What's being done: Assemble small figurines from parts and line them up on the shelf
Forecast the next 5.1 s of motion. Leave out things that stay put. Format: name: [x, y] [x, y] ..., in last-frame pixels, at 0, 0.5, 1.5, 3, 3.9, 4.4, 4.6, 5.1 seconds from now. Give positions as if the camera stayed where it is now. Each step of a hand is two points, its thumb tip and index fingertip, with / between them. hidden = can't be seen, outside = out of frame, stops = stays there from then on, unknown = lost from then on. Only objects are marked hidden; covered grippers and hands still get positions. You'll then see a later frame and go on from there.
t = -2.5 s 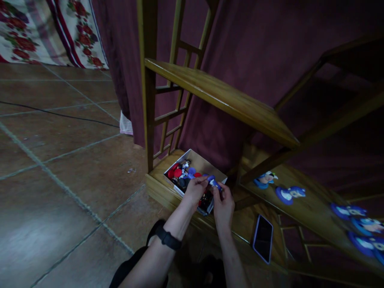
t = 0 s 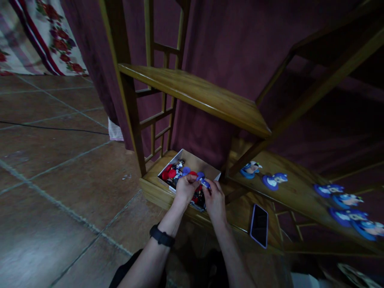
purple and white figurine: [203, 182] [205, 185] [218, 247] [221, 249] [224, 256] [228, 255] [228, 255] [225, 249]
left hand: [204, 181]/[201, 181] [205, 186]/[202, 185] [214, 245]/[213, 238] [218, 248]/[215, 241] [221, 256]/[218, 238] [224, 254]/[222, 247] [224, 252]/[222, 249] [221, 248]/[221, 248]
right hand: [207, 187]/[205, 179] [206, 190]/[206, 182] [233, 262]/[227, 243] [226, 259]/[224, 247] [231, 272]/[227, 253] [233, 267]/[227, 251] [232, 265]/[226, 251] [232, 263]/[226, 248]

